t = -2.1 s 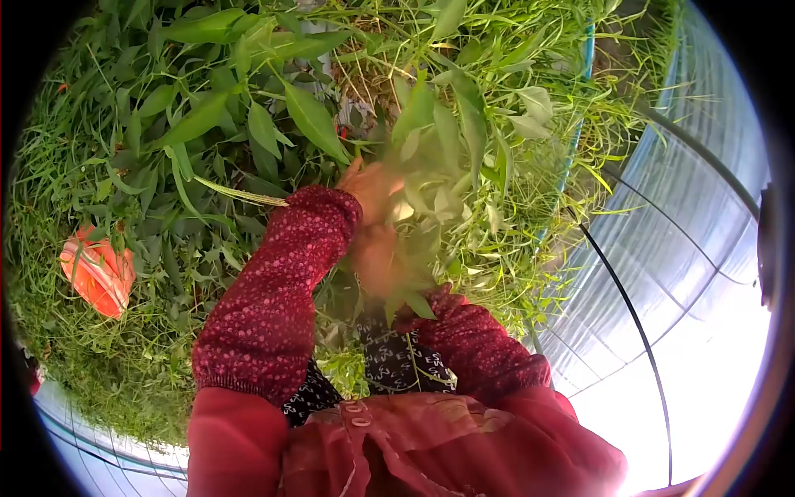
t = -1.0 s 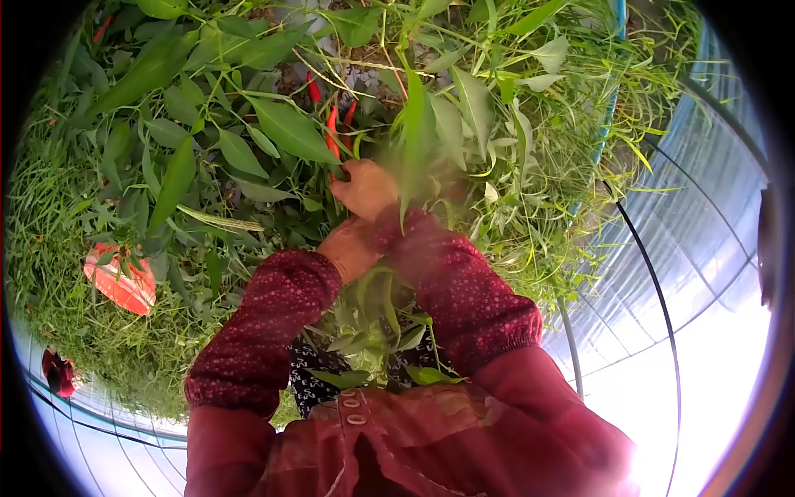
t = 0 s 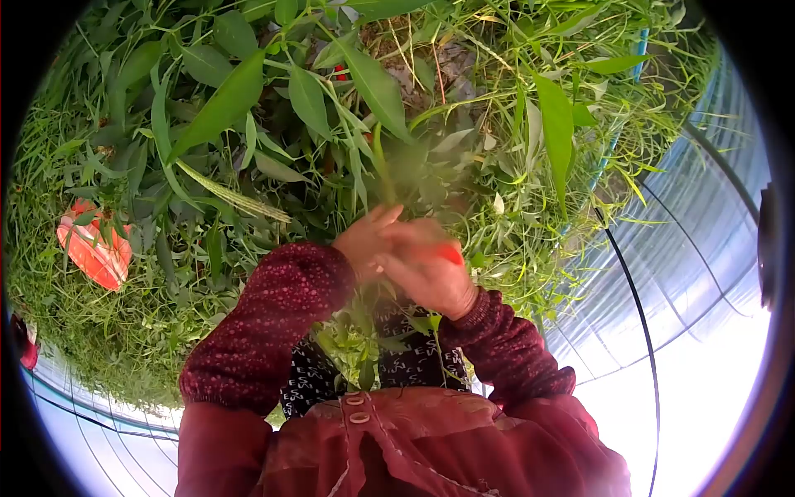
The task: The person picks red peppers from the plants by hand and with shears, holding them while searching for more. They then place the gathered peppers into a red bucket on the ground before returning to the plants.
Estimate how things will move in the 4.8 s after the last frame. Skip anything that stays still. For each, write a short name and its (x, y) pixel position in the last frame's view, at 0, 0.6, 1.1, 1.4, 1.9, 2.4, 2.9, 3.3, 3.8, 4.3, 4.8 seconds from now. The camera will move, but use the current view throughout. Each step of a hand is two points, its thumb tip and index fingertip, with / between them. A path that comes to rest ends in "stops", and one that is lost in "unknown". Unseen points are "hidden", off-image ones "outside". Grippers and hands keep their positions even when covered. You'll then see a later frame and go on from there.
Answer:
bunch of red chili peppers: (445, 253) (383, 101) (369, 70) (387, 72) (394, 64) (231, 291) (282, 288) (361, 247) (334, 288) (302, 295) (260, 318)
left hand: (386, 248)/(391, 238) (393, 245)/(410, 228) (398, 258)/(409, 237) (360, 271)/(366, 248) (262, 219)/(265, 213) (269, 201)/(268, 193) (242, 183)/(235, 168) (234, 186)/(225, 173) (293, 230)/(285, 213) (312, 235)/(305, 214) (282, 224)/(287, 214)
right hand: (386, 255)/(394, 235) (327, 82)/(336, 77) (366, 82)/(373, 70) (391, 74)/(388, 62) (382, 81)/(388, 74) (279, 290)/(276, 270) (330, 307)/(317, 285) (397, 270)/(360, 227) (378, 308)/(356, 292) (360, 303)/(342, 290) (321, 319)/(310, 309)

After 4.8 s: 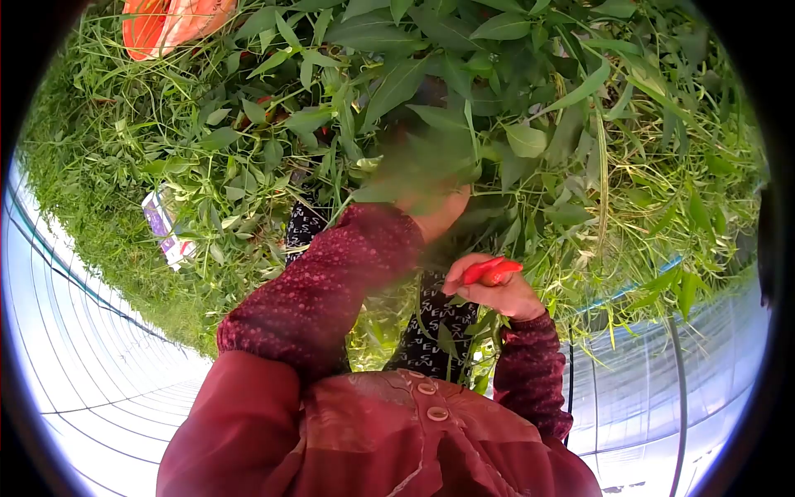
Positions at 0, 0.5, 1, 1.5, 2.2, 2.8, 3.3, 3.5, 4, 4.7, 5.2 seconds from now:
bunch of red chili peppers: (489, 271) (492, 229) (502, 217) (645, 225) (550, 102) (547, 79) (559, 130) (551, 141) (539, 170) (533, 200) (561, 256)
left hand: (462, 180)/(458, 172) (427, 227)/(430, 217) (513, 192)/(515, 184) (505, 119)/(527, 103) (234, 108)/(229, 101) outside/(565, 4) (452, 97)/(461, 87) (447, 159)/(454, 149) (516, 102)/(497, 97) (504, 93)/(520, 82) (513, 182)/(523, 165)
right hand: (461, 295)/(453, 278) (456, 248)/(451, 243) (469, 245)/(453, 234) (608, 220)/(607, 181) (542, 78)/(526, 69) (521, 86)/(510, 76) (538, 135)/(521, 111) (526, 144)/(514, 122) (505, 178)/(495, 165) (508, 203)/(501, 189) (536, 279)/(525, 263)

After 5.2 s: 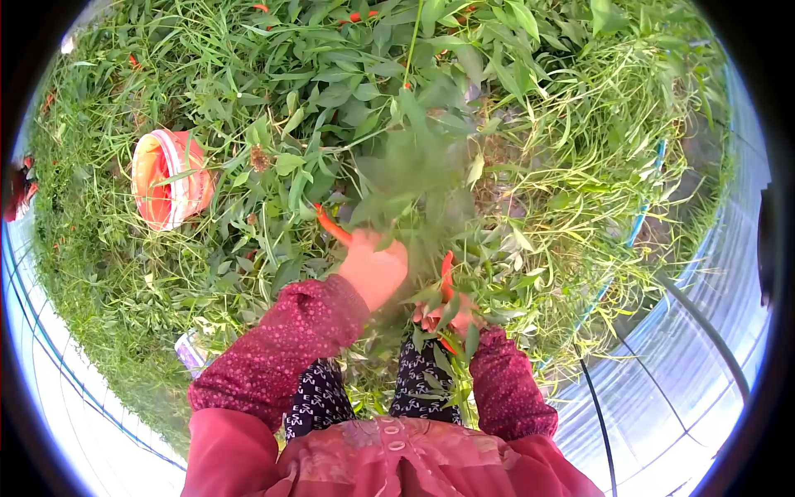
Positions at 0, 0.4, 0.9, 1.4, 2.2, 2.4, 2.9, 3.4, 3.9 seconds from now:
bunch of red chili peppers: (446, 288) (483, 280) (488, 292) (501, 289) (511, 290) (509, 289) (514, 294) (521, 305) (549, 282)
left hand: (380, 258)/(383, 244) (488, 254)/(500, 253) (342, 144)/(307, 109) (385, 170)/(354, 154) (258, 178)/(261, 174) (209, 201)/(216, 202) (213, 216)/(210, 208) (212, 241)/(205, 227) (210, 229)/(201, 215)
right hand: (428, 310)/(423, 305) (468, 289)/(452, 270) (488, 308)/(473, 287) (506, 292)/(492, 277) (512, 287)/(500, 273) (509, 288)/(499, 274) (513, 290)/(502, 279) (519, 304)/(506, 290) (550, 279)/(536, 264)

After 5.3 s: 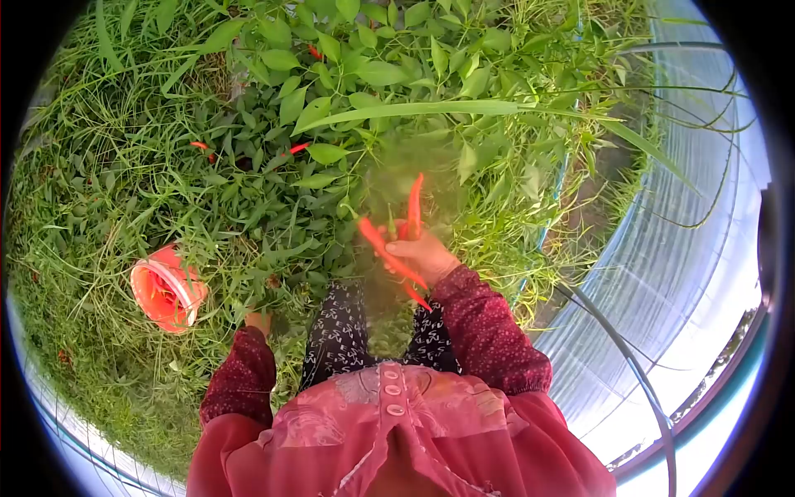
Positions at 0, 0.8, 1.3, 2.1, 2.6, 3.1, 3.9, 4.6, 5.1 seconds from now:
bunch of red chili peppers: (400, 246) (312, 122) (399, 99) (405, 162) (328, 204) (350, 212) (271, 205) (300, 228) (306, 261)
bunch of red chili peppers: (298, 149) (298, 149) (298, 149) (298, 149) (298, 149) (277, 158) (285, 215) (271, 256) (292, 262)
left hand: (263, 324)/(260, 325) (322, 228)/(318, 217) (299, 146)/(294, 139) (339, 250)/(355, 227) (327, 210)/(341, 194) (278, 181)/(268, 174) (319, 221)/(310, 211) (314, 257)/(308, 254) (330, 264)/(323, 259)
right hand: (389, 247)/(385, 230) (309, 129)/(316, 127) (386, 95)/(389, 85) (397, 162)/(390, 154) (337, 217)/(330, 208) (364, 216)/(352, 206) (285, 202)/(275, 196) (305, 221)/(298, 219) (315, 253)/(309, 252)

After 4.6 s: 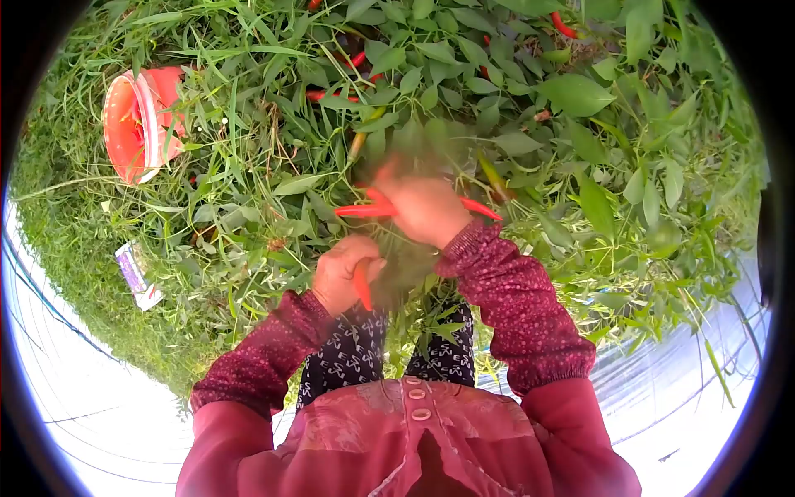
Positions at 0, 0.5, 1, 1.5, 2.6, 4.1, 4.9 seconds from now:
bunch of red chili peppers: (385, 206) (349, 238) (428, 236) (421, 233) (383, 212) (263, 228) (332, 238)
bunch of red chili peppers: (363, 283) (382, 305) (405, 203) (401, 185) (261, 204) (257, 352) (301, 87)
left hand: (379, 262)/(375, 255) (389, 281)/(389, 273) (383, 212)/(383, 198) (385, 197)/(377, 189) (291, 212)/(300, 198) (265, 329)/(260, 308) (278, 112)/(277, 96)
right hand: (400, 205)/(391, 192) (369, 237)/(361, 229) (368, 239)/(369, 232) (367, 249)/(371, 250) (393, 227)/(391, 205) (229, 246)/(231, 240) (290, 248)/(287, 239)

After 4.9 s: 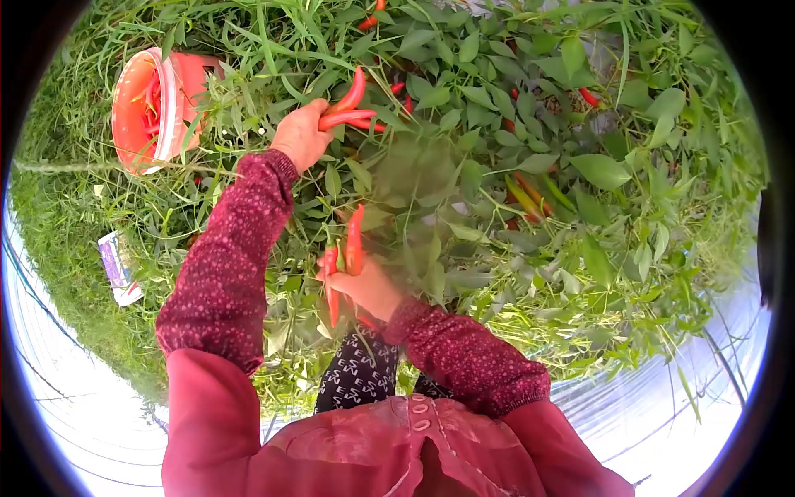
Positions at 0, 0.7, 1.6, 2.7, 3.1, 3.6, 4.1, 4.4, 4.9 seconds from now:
bunch of red chili peppers: (345, 263) (405, 232) (447, 189) (235, 81) (147, 105) stops
bunch of red chili peppers: (344, 109) (299, 106) (191, 130) (196, 139) (146, 117) stops
left hand: (325, 132)/(326, 116) (314, 126)/(314, 111) (243, 130)/(247, 113) (178, 154)/(163, 106) (131, 128)/(132, 126) (390, 202)/(393, 179) (343, 251)/(352, 236) (344, 267)/(355, 252) (361, 154)/(368, 147)
right hand: (327, 274)/(322, 264) (394, 232)/(390, 216) (441, 176)/(439, 164) (132, 137)/(149, 100) (212, 179)/(213, 159) (478, 207)/(486, 170) (519, 204)/(525, 175) (515, 203)/(522, 175) (505, 224)/(518, 185)

